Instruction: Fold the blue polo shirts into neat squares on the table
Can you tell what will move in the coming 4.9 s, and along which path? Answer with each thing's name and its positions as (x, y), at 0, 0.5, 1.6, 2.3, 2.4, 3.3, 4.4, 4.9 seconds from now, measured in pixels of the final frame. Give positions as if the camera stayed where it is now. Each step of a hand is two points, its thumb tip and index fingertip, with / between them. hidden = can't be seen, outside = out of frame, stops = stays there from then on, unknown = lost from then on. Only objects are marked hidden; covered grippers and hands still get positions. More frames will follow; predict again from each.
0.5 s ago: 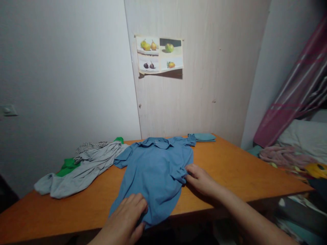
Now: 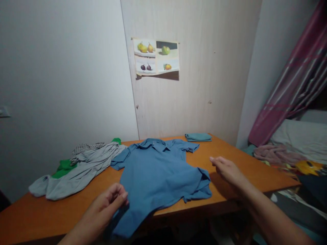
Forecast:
blue polo shirt: (157, 176) (156, 174) (154, 172) (157, 177) (158, 172) (157, 171) (152, 136) (157, 170)
left hand: (128, 192)/(126, 201) (135, 232)/(149, 212) (112, 171)/(107, 178) (118, 217)/(121, 210) (109, 183)/(112, 183) unknown
right hand: (209, 158)/(215, 167) (180, 200)/(175, 190) (205, 157)/(203, 157) (203, 155)/(203, 155) (203, 146)/(204, 145) (219, 161)/(214, 159) (204, 122)/(203, 119) (206, 169)/(205, 167)

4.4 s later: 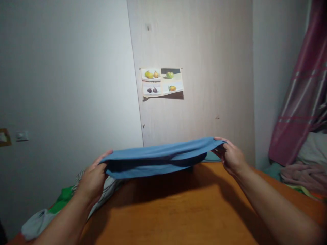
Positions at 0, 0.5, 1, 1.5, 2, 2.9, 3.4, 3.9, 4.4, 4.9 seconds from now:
blue polo shirt: (161, 161) (168, 204) (167, 204) (169, 205) (165, 204) (166, 203) (167, 201) (172, 207) (169, 206) (164, 203)
left hand: (114, 160)/(114, 152) (114, 236)/(115, 221) outside/(98, 241) outside/(119, 241) outside/(139, 236) (176, 235)/(175, 232) (196, 229)/(197, 224) outside/(130, 243) outside unknown
right hand: (218, 144)/(216, 140) (229, 203)/(227, 200) (239, 209)/(239, 213) (230, 219)/(226, 216) (229, 218)/(227, 217) (227, 215)/(227, 219) (228, 216)/(229, 221) (230, 217)/(228, 216) (229, 219)/(228, 217) (250, 225)/(241, 220)

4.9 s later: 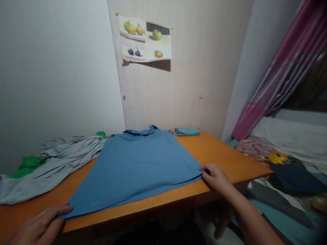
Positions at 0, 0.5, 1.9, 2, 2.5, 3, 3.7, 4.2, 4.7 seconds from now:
blue polo shirt: (141, 165) (143, 162) (142, 164) (143, 164) (142, 163) (143, 161) (143, 162) (143, 167) (145, 174)
right hand: (204, 173)/(199, 171) (201, 173)/(197, 173) (177, 181)/(177, 184) (177, 183)/(177, 185) (166, 191)/(165, 187) (160, 189)/(161, 192) (159, 186)/(155, 188) (176, 178)/(177, 178) (188, 176)/(189, 177)

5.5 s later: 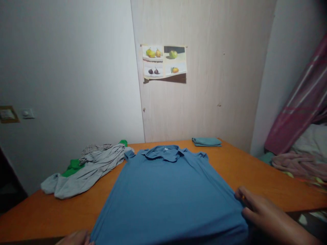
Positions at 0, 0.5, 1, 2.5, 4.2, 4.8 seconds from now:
blue polo shirt: (166, 196) (171, 190) (171, 177) (171, 177) (165, 173) (162, 169)
right hand: (246, 210)/(238, 204) (215, 168)/(214, 170) (203, 155)/(204, 158) unknown

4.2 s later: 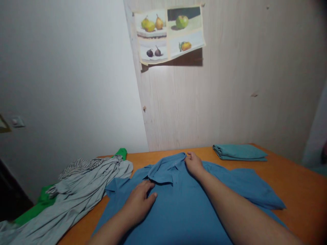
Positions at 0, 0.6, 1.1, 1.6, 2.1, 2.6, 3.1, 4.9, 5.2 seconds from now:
blue polo shirt: (176, 206) (171, 197) (175, 197) (168, 201) (165, 202) (167, 201) (165, 204) stops
left hand: (155, 191)/(155, 187) (157, 165)/(155, 163) (166, 155)/(164, 156) unknown
right hand: (187, 159)/(187, 153) (184, 159)/(183, 155) (183, 158)/(181, 156) (173, 171)/(170, 167) stops

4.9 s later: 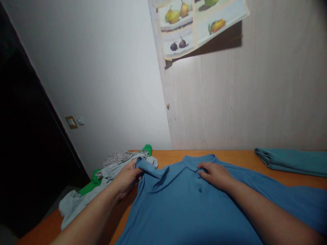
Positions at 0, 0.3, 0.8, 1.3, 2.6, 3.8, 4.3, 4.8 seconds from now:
blue polo shirt: (192, 208) (192, 207) (193, 211) (192, 211) (193, 211) (193, 209) (193, 211) (198, 209)
right hand: (200, 173)/(198, 169) (200, 172)/(198, 169) (200, 173)/(198, 169) (200, 173)/(198, 169) (200, 172)/(198, 169) (200, 173)/(198, 169) (200, 172)/(198, 169) (202, 167)/(201, 161)

